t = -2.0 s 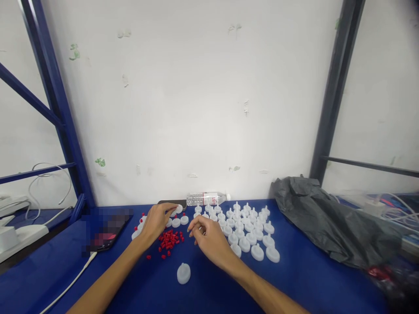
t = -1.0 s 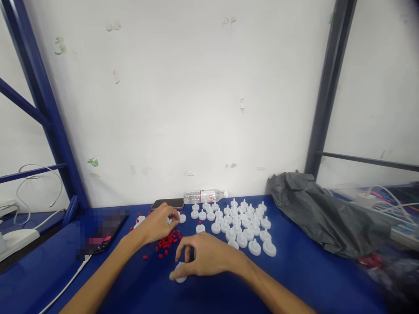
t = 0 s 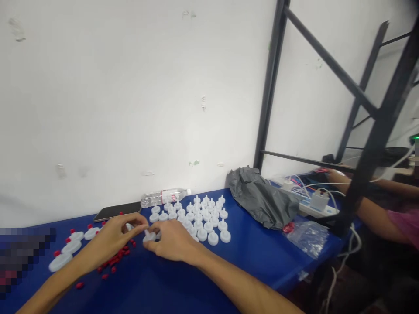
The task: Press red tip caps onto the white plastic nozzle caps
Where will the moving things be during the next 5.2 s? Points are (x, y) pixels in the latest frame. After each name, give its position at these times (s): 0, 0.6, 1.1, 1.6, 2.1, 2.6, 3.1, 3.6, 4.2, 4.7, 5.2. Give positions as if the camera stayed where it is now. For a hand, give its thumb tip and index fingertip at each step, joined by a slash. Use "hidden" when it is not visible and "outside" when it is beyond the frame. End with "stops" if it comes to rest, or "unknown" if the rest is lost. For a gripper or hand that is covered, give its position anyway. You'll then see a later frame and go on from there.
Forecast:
white plastic nozzle cap: hidden hidden hidden hidden hidden (175, 231) (157, 225) (157, 225) (152, 223) (149, 225) (174, 213)
left hand: (148, 225)/(147, 229) (151, 232)/(150, 232) (148, 228)/(156, 223) (142, 218)/(147, 223) (134, 248)/(136, 246) (139, 231)/(140, 233) (148, 223)/(151, 225) (149, 223)/(151, 225) (148, 224)/(151, 232) (142, 225)/(140, 241) (138, 232)/(137, 237)
right hand: (145, 246)/(146, 236) (153, 239)/(148, 234) (146, 234)/(139, 221) (144, 235)/(144, 225) (156, 232)/(150, 228) (178, 224)/(177, 226) (156, 227)/(154, 224) (152, 229)/(155, 223) (151, 229)/(149, 218) (148, 229)/(145, 221) (171, 213)/(171, 209)

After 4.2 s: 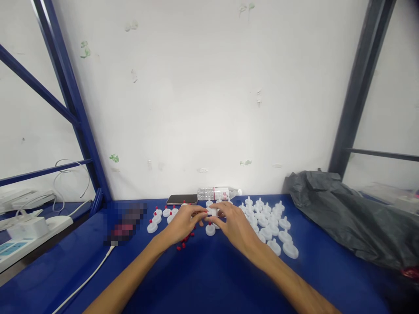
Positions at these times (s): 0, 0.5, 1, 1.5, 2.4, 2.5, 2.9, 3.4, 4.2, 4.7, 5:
white plastic nozzle cap: (211, 213) (210, 214) (230, 208) (227, 223) hidden hidden hidden hidden hidden (226, 225) (226, 225)
white plastic nozzle cap: hidden hidden hidden hidden (219, 211) (215, 212) (216, 216) (214, 215) (211, 214) (204, 217) (204, 223)
left hand: (208, 213)/(210, 220) (203, 212)/(203, 225) (199, 218)/(197, 222) unknown
right hand: (211, 218)/(208, 208) (208, 217)/(205, 209) (227, 207)/(226, 204) (227, 214)/(227, 216) (220, 211)/(213, 209) (217, 217)/(209, 210) (215, 224)/(210, 210) unknown

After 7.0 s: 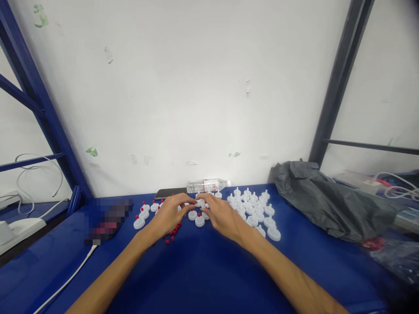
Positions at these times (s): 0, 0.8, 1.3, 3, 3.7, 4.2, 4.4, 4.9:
white plastic nozzle cap: (201, 204) (202, 203) (208, 200) hidden hidden hidden hidden hidden
white plastic nozzle cap: hidden hidden hidden hidden (201, 206) (197, 206) (196, 207) (205, 196)
left hand: (194, 204)/(198, 205) (196, 207)/(203, 206) (197, 206)/(202, 202) (188, 206)/(190, 210) (197, 202)/(197, 203) (195, 200)/(197, 196) (196, 201)/(201, 192) (199, 205)/(205, 206)
right hand: (205, 209)/(195, 199) (200, 209)/(194, 196) (205, 205)/(203, 190) (211, 202)/(209, 208) (203, 213)/(200, 210) (199, 212)/(199, 213) (200, 211)/(200, 216) (196, 211)/(195, 207)

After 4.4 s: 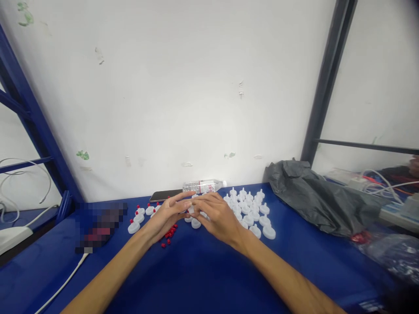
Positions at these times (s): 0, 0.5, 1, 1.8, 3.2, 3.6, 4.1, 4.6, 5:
white plastic nozzle cap: (192, 209) (201, 197) (208, 187) hidden hidden hidden hidden hidden hidden
white plastic nozzle cap: hidden hidden hidden hidden (180, 209) (182, 211) (182, 209) (182, 208) (207, 191)
left hand: (191, 203)/(197, 193) (195, 207)/(201, 207) (175, 207)/(176, 211) (170, 215)/(170, 219) (174, 211)/(177, 209) (176, 213)/(178, 211) (174, 211)/(177, 208) (175, 217)/(185, 213) (173, 212)/(181, 208)
right hand: (196, 212)/(196, 217) (191, 213)/(191, 209) (198, 185)/(197, 186) (208, 198)/(207, 199) (186, 215)/(176, 206) (186, 219)/(175, 208) unknown

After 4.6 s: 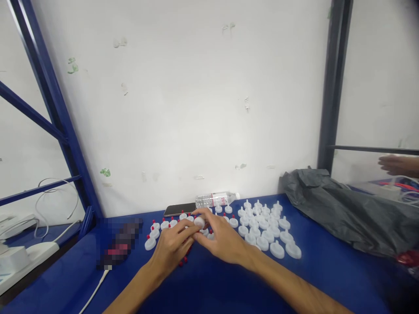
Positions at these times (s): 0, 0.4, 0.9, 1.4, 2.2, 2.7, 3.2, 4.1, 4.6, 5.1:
white plastic nozzle cap: (199, 222) (222, 204) (231, 202) (228, 201) hidden hidden hidden hidden hidden hidden
white plastic nozzle cap: hidden hidden hidden hidden hidden hidden hidden (205, 230) (202, 228) (198, 222)
left hand: (192, 232)/(202, 228) (190, 226)/(197, 222) (189, 226)/(193, 226) (193, 232)/(195, 235) (195, 239)/(197, 242) (194, 238)/(194, 242) (193, 236)/(193, 241) (191, 225)/(190, 223) (195, 229)/(195, 226) (193, 227)/(193, 225)
right hand: (196, 236)/(192, 217) (216, 210)/(214, 202) (222, 203)/(223, 202) (224, 203)/(225, 204) (226, 206)/(228, 209) (224, 208)/(227, 217) (224, 202)/(222, 205) (205, 234)/(200, 232) (205, 236)/(203, 236) (208, 227)/(201, 233)

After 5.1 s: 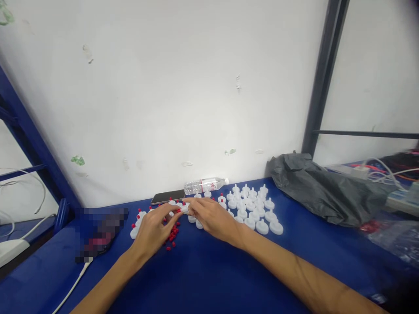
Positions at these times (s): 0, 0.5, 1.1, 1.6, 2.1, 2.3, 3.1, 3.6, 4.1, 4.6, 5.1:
white plastic nozzle cap: (185, 208) (188, 210) (204, 190) (215, 182) (217, 190) hidden hidden hidden hidden hidden hidden
white plastic nozzle cap: hidden hidden hidden hidden hidden hidden (197, 201) (196, 206) (191, 215) (186, 211) (187, 211)
left hand: (181, 213)/(181, 212) (180, 217)/(184, 217) (182, 215)/(185, 216) (184, 225)/(185, 225) (183, 227)/(184, 231) (181, 228)/(183, 230) (184, 216)/(189, 218) (180, 210)/(183, 211) (182, 215)/(188, 216) (182, 213)/(184, 212) (183, 218)/(190, 214)
right hand: (196, 212)/(189, 219) (182, 218)/(185, 208) (199, 198)/(203, 189) (211, 183)/(214, 181) (214, 185)/(213, 187) (215, 189)/(213, 189) (195, 205)/(193, 206) (193, 210)/(189, 206) (191, 222)/(185, 217) (188, 215)/(182, 207) (178, 225)/(183, 204)

